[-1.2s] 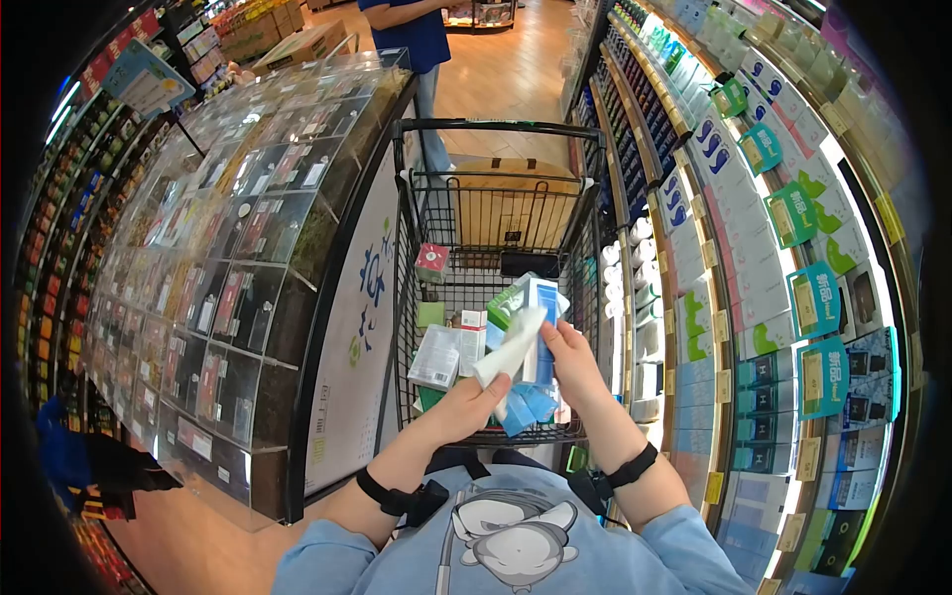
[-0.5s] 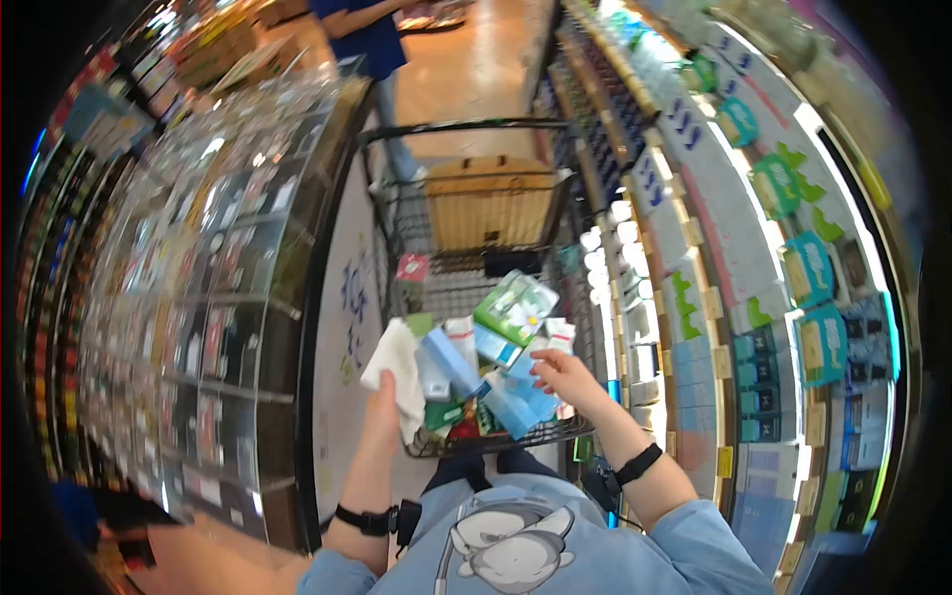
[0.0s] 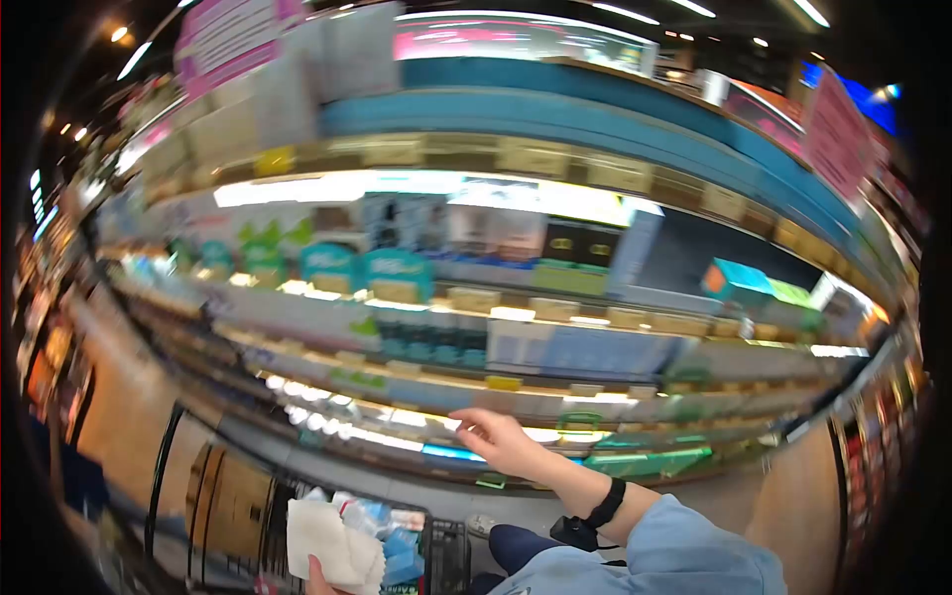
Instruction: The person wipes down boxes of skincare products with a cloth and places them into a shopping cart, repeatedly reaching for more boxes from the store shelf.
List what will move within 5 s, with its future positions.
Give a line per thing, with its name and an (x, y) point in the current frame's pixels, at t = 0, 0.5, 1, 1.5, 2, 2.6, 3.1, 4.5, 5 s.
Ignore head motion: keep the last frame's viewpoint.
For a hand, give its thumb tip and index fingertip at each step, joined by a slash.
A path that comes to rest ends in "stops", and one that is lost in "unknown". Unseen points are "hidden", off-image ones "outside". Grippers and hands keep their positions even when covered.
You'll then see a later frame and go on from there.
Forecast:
white cloth: (333, 547) (422, 513) (511, 527) outside outside outside outside outside outside
light blue skincare box: (634, 250) (634, 250) (589, 436) outside outside outside outside (300, 577) (280, 550)
left hand: (311, 555)/(324, 543) (402, 522)/(408, 509) (533, 543)/(494, 529) outside outside outside outside outside outside
right hand: (463, 434)/(456, 416) (649, 255)/(673, 223) (612, 439)/(601, 412) (607, 593)/outside outside outside outside (288, 563)/(278, 583) (284, 555)/(268, 529)

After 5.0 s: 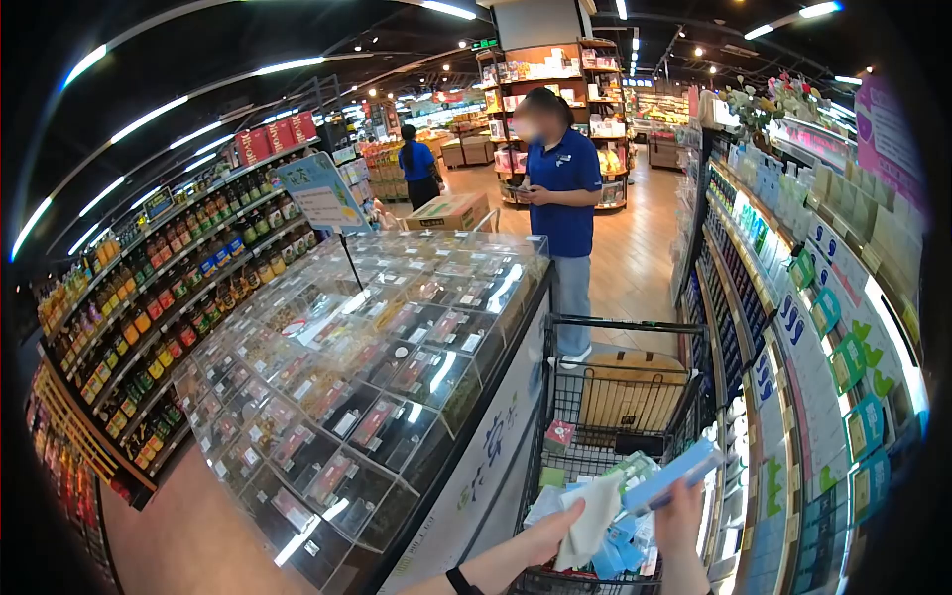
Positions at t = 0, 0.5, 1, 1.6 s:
white cloth: (591, 519) (584, 482) (652, 518) (606, 540)
light blue skincare box: (672, 476) (634, 510) (673, 476) (649, 491)
left hand: (578, 500)/(596, 510) (564, 472)/(585, 473) (629, 552)/(656, 527) (593, 496)/(616, 504)
right hand: (675, 483)/(685, 462) (619, 511)/(641, 490) (715, 472)/(673, 463) (645, 499)/(661, 476)

